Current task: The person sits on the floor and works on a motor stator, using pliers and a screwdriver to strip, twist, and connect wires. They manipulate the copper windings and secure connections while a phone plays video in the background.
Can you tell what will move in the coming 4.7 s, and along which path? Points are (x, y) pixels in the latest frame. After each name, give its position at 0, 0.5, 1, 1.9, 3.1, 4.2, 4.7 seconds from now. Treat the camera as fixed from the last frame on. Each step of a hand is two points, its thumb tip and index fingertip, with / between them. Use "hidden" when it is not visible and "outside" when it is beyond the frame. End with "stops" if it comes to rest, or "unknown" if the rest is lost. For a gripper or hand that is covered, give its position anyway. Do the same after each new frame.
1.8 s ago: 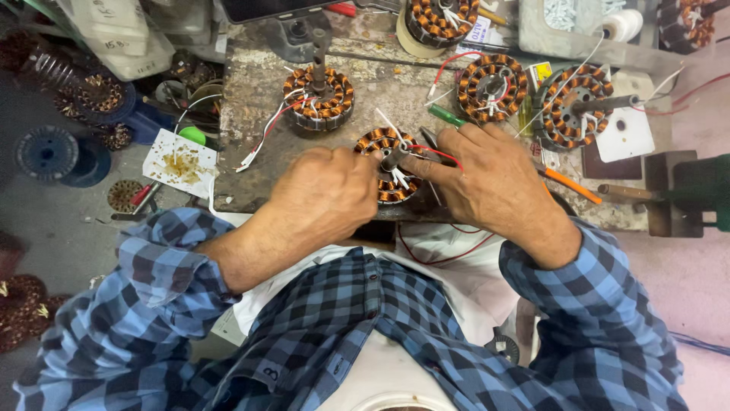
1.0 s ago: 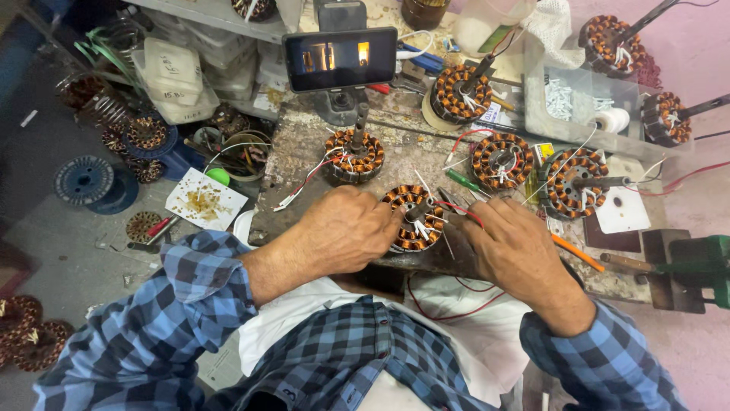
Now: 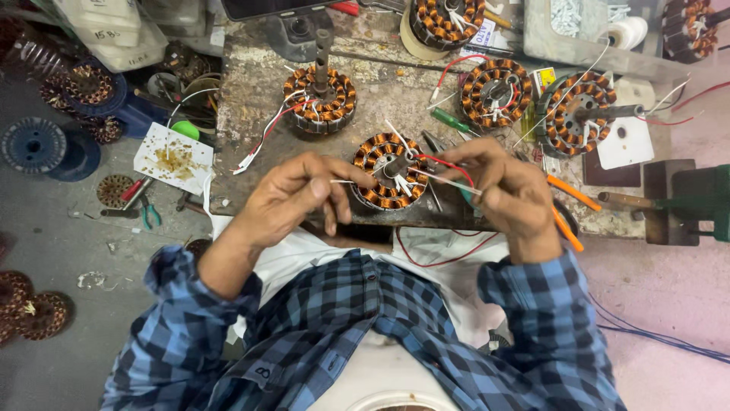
piece of white tying thread: (424, 175) (381, 166) (378, 167) (392, 211) (397, 206) (382, 199) (391, 214)
left hand: (324, 178)/(330, 192) (347, 159)/(342, 173) (346, 162)/(332, 178) (381, 211)/(388, 214) (402, 231)/(401, 223) (378, 232)/(386, 203) (391, 223)/(394, 218)
right hand: (494, 193)/(480, 200) (460, 130)/(460, 147) (464, 128)/(469, 142) (394, 241)/(401, 236) (393, 214)/(399, 197) (401, 196)/(405, 190) (406, 230)/(410, 205)

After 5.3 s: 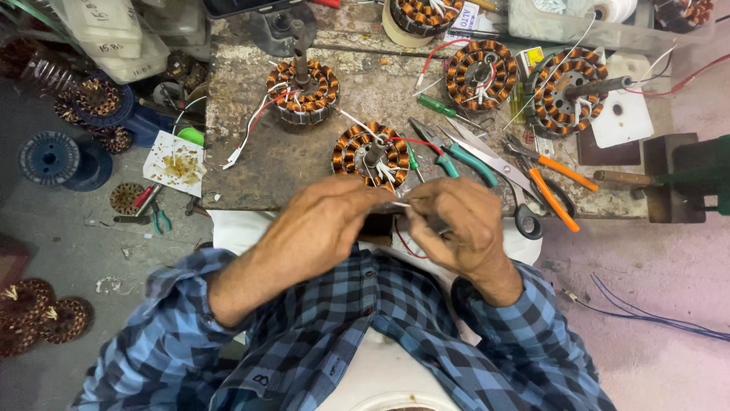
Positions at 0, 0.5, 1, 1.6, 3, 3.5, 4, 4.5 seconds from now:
piece of white tying thread: (397, 202) (390, 169) (381, 165) (373, 173) (367, 186) (361, 225) (373, 192) (386, 209)
left hand: (364, 211)/(388, 196) (320, 200)/(358, 163) (317, 200)/(311, 189) (350, 190)/(342, 188) (370, 205)/(383, 217) (365, 197)/(379, 210) (367, 208)/(367, 200) (376, 215)/(376, 204)
right hand: (409, 211)/(423, 209) (439, 174)/(450, 173) (453, 162)/(459, 163) (428, 144)/(433, 148) (373, 237)/(376, 218) (381, 218)/(392, 207) (362, 218)/(384, 210) (390, 225)/(398, 217)

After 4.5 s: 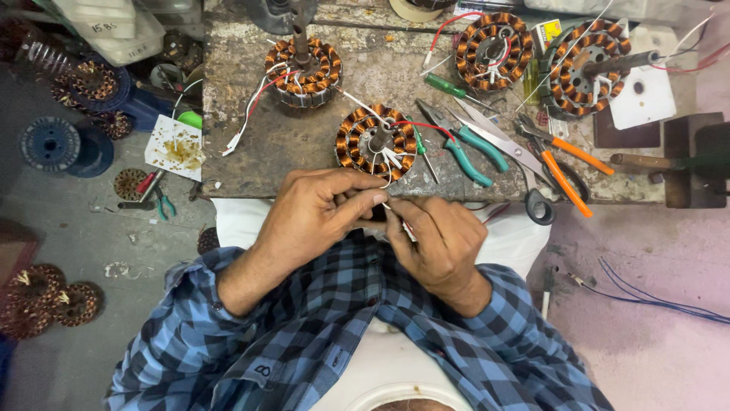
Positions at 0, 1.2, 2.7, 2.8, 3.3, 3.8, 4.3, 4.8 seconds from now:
piece of white tying thread: (387, 194) (375, 164) (382, 153) (384, 157) (380, 158) (375, 174) (380, 189) (369, 171)
left hand: (377, 201)/(376, 188) (371, 182)/(366, 169) (329, 165)/(320, 160) (341, 176)/(333, 172) (361, 143)/(347, 147) (353, 140)/(342, 148) (379, 246)/(369, 235) (334, 189)/(318, 147)
right hand: (391, 210)/(399, 203) (395, 177)/(389, 164) (448, 164)/(456, 154) (440, 185)/(447, 178) (410, 178)/(409, 175) (410, 181)/(414, 181) (408, 227)/(413, 217) (415, 190)/(423, 140)

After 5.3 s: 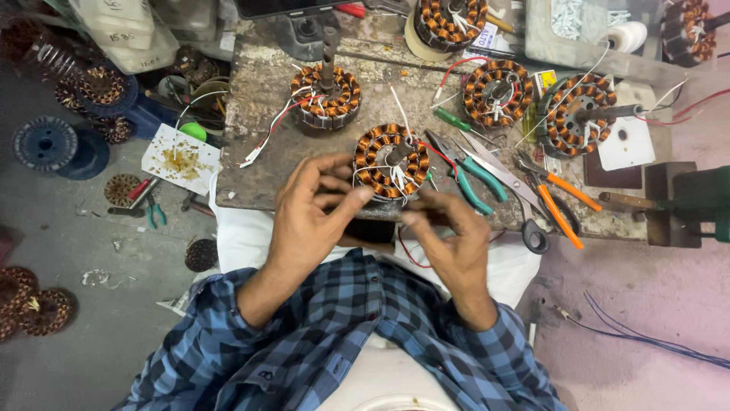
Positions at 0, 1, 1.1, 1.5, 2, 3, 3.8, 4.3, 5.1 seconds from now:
orange-handled cutting pliers: (549, 187) (549, 187) (549, 187) (553, 176) (643, 172) (438, 217) (438, 210) (535, 210) (561, 175)
piece of white tying thread: (379, 183) (386, 197) (384, 192) (383, 177) (375, 176) (379, 181) (379, 186) (234, 191) hidden
left hand: (364, 194)/(348, 159) (379, 210)/(382, 206) (376, 207)/(378, 208) (373, 195)/(367, 190) (363, 190)/(355, 192) (365, 195)/(361, 192) (364, 193)/(359, 193) (217, 210)/(205, 200) (168, 214)/(171, 207)
right hand: (407, 216)/(419, 191) (384, 237)/(392, 229) (396, 243)/(408, 234) (551, 217)/(578, 191) (629, 200)/(623, 175) (447, 230)/(443, 261) (442, 236)/(457, 259) (548, 242)/(525, 250) (528, 199)/(570, 175)

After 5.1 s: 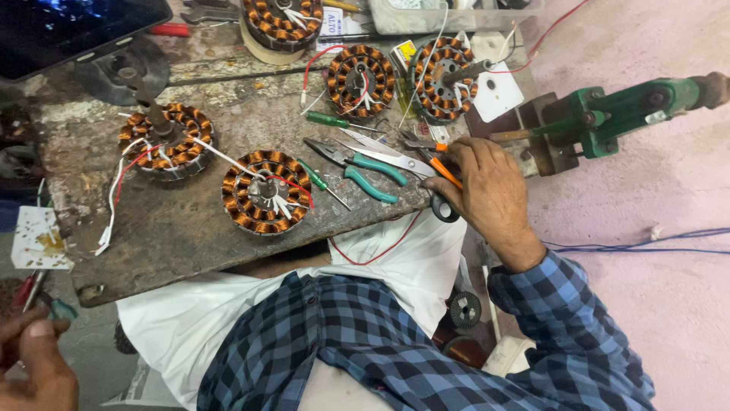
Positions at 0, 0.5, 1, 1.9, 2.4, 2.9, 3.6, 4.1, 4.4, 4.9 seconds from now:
copper-wound motor stator with shaft: (266, 193) (266, 193) (259, 212) (266, 139) (241, 79) (230, 85) (200, 77) (190, 101) stops
copper-wound motor stator with loose red and white leads: (167, 142) (167, 142) (167, 142) (167, 142) (167, 142) (172, 142) (150, 165) (217, 237) (235, 228) (245, 227)
orange-handled cutting pliers: (440, 158) (395, 199) stops
left hand: (41, 334)/(43, 322) (227, 245)/(205, 210) (260, 153)/(263, 134) (97, 249)/(69, 230) (175, 223)/(77, 178) (220, 168)/(103, 89) (210, 186)/(81, 122) (261, 269)/(154, 216) (279, 258)/(189, 211) (291, 249)/(207, 206)
right hand: (426, 182)/(453, 150) (384, 204)/(392, 191) (337, 227)/(339, 217) (272, 109)/(266, 92) (224, 45)/(244, 31) (215, 64)/(224, 39) (211, 57)/outside (287, 223)/(272, 160) (295, 223)/(279, 167) (304, 242)/(289, 189)

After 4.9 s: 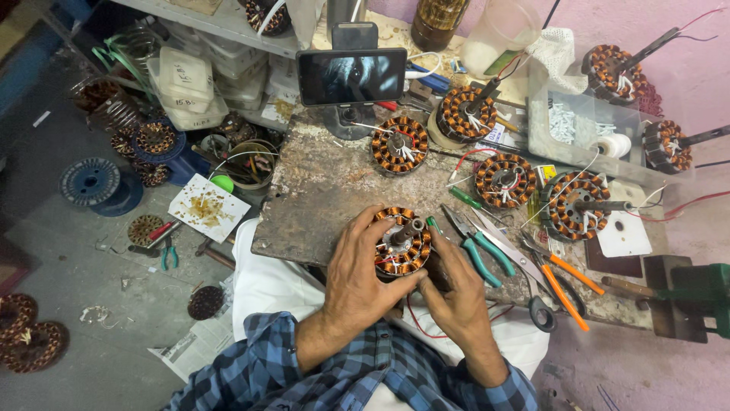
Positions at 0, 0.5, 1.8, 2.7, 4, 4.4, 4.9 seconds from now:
copper-wound motor stator with loose red and white leads: (398, 242) (397, 238) (401, 227) stops
left hand: (421, 275)/(387, 215) (400, 288)/(365, 200) (390, 312)/(396, 293) (395, 340)/(396, 320) (406, 320)/(401, 310) (393, 292)/(386, 277) (396, 274)/(413, 255)
right hand: (423, 276)/(435, 230) (410, 282)/(431, 240) (420, 311)/(415, 298) (405, 330)/(407, 329) (419, 277)/(415, 254) (423, 273)/(424, 253) (427, 268)/(428, 257)

